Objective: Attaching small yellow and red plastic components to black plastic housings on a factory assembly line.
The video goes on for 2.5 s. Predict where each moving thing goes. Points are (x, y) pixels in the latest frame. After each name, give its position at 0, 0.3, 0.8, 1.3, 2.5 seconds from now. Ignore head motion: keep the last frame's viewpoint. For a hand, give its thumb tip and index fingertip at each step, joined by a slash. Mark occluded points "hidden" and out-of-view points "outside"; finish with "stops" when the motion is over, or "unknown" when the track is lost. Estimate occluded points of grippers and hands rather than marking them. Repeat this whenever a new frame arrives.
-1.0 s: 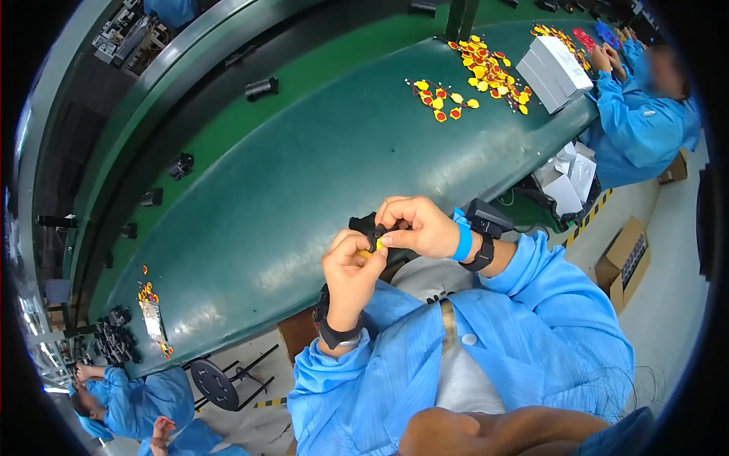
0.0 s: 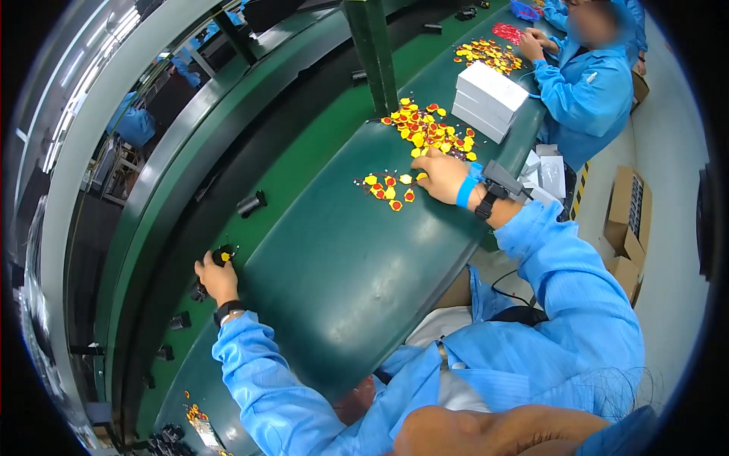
small yellow and red plastic cap: (409, 196) (409, 196) (406, 211) (385, 288) (383, 314)
spare yellow plastic caps: hidden hidden (338, 310) (379, 314) (394, 338)
left hand: (226, 263)/(208, 252) (233, 280)/(212, 268) (343, 299)/(343, 291) (390, 300)/(382, 289) (378, 318)/(383, 319)
right hand: (423, 181)/(418, 168) (421, 178)/(422, 175) (404, 205)/(401, 199) (387, 271)/(383, 271) (401, 315)/(397, 313)

